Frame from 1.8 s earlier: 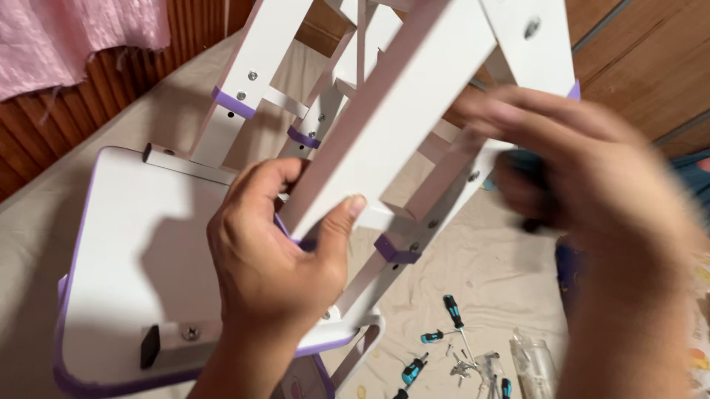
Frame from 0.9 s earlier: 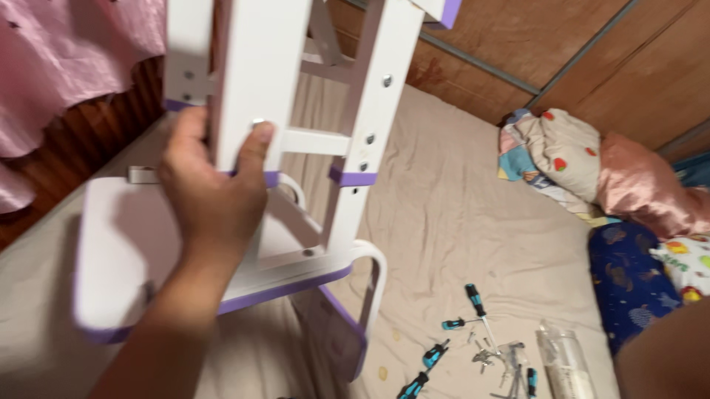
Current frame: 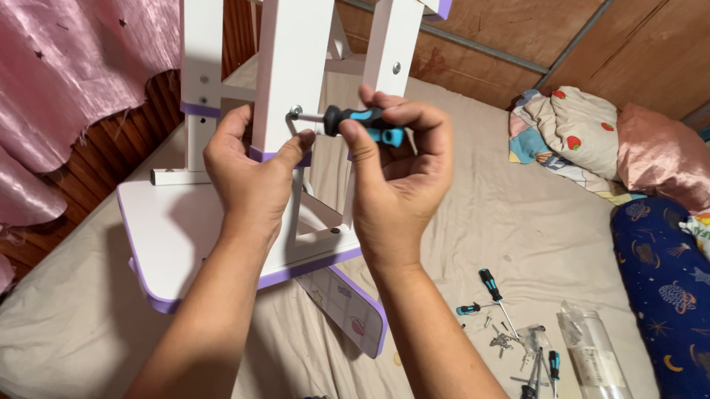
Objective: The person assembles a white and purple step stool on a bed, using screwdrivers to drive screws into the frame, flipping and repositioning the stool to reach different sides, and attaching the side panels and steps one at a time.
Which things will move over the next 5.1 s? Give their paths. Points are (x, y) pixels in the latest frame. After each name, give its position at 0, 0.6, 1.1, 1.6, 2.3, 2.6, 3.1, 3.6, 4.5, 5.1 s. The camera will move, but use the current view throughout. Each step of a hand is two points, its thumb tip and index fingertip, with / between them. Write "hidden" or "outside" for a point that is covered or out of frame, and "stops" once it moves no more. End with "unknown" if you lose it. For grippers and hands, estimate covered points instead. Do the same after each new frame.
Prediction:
short black and blue screwdriver: (349, 123) (350, 122) (363, 132) (365, 141) (370, 145) (368, 143) (365, 145) (367, 143) (365, 142) (366, 155)
left hand: (308, 132)/(282, 110) (311, 131)/(284, 111) (310, 136)/(284, 110) (317, 135)/(290, 112) (318, 139)/(291, 113) (317, 142)/(292, 116) (316, 140)/(291, 114) (317, 139)/(290, 114) (321, 139)/(290, 112) (327, 142)/(297, 118)
right hand: (351, 129)/(387, 123) (335, 118)/(379, 106) (353, 135)/(393, 138) (356, 152)/(395, 150) (365, 154)/(407, 150) (362, 152)/(403, 149) (359, 156)/(400, 153) (361, 156)/(401, 154) (359, 156)/(386, 124) (362, 167)/(380, 172)

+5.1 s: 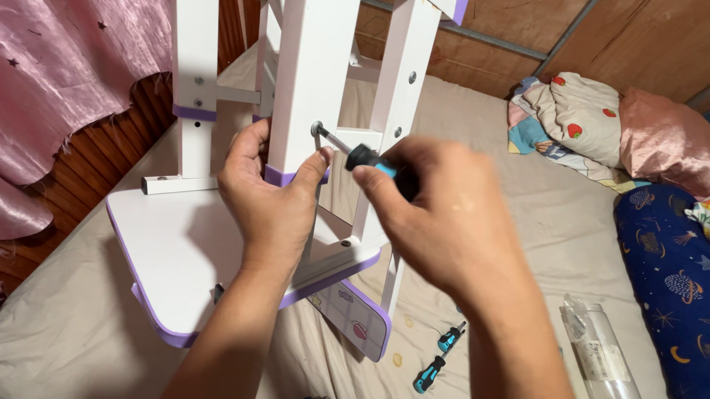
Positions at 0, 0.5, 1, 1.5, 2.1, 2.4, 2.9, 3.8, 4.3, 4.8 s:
short black and blue screwdriver: (368, 162) (375, 161) (370, 147) (384, 140) (380, 143) (373, 156) (380, 154) (368, 154) (372, 138) (368, 145)
right hand: (365, 176)/(384, 179) (366, 182)/(398, 152) (373, 123)/(394, 150) (377, 145)/(410, 143) (372, 158)/(399, 160) (371, 178)/(401, 146) (377, 157)/(398, 146) (373, 133)/(383, 178) (360, 144)/(397, 148) (356, 165)/(396, 143)

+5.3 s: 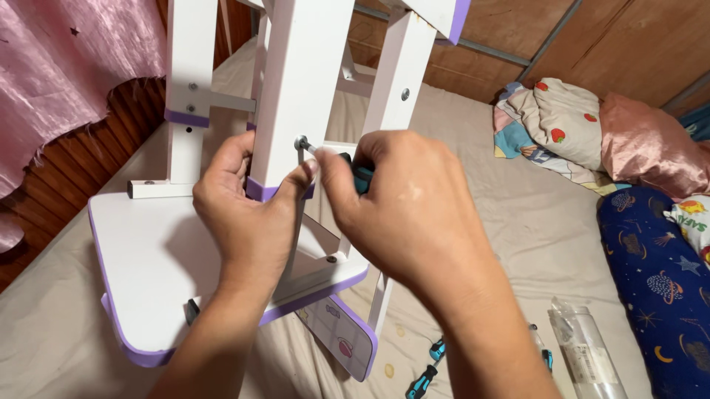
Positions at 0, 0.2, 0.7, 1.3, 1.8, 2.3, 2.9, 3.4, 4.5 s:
white and purple step stool: (291, 188) (290, 190) (285, 191) (266, 169) (277, 164) (289, 153) (301, 170) (298, 167) (307, 181)
short black and blue screwdriver: (348, 170) (339, 172) (340, 183) (432, 271) outside (497, 331) (498, 319) (396, 211) (376, 193)
small silver screw: hidden hidden hidden hidden hidden hidden hidden (355, 193) (335, 179)
left hand: (311, 158)/(283, 138) (311, 162)/(283, 143) (300, 164)/(273, 143) (259, 113)/(239, 105) (255, 92)/(242, 98) (273, 95)/(268, 90) (244, 119)/(266, 127) (261, 151)/(284, 159) (292, 162)/(304, 170)
right hand: (324, 165)/(362, 189) (327, 186)/(364, 191) (324, 150)/(342, 213) (444, 258)/(427, 258) (520, 363)/(520, 369) (484, 323)/(497, 326) (482, 306)/(487, 309) (358, 197)/(369, 198) (339, 182)/(345, 184)

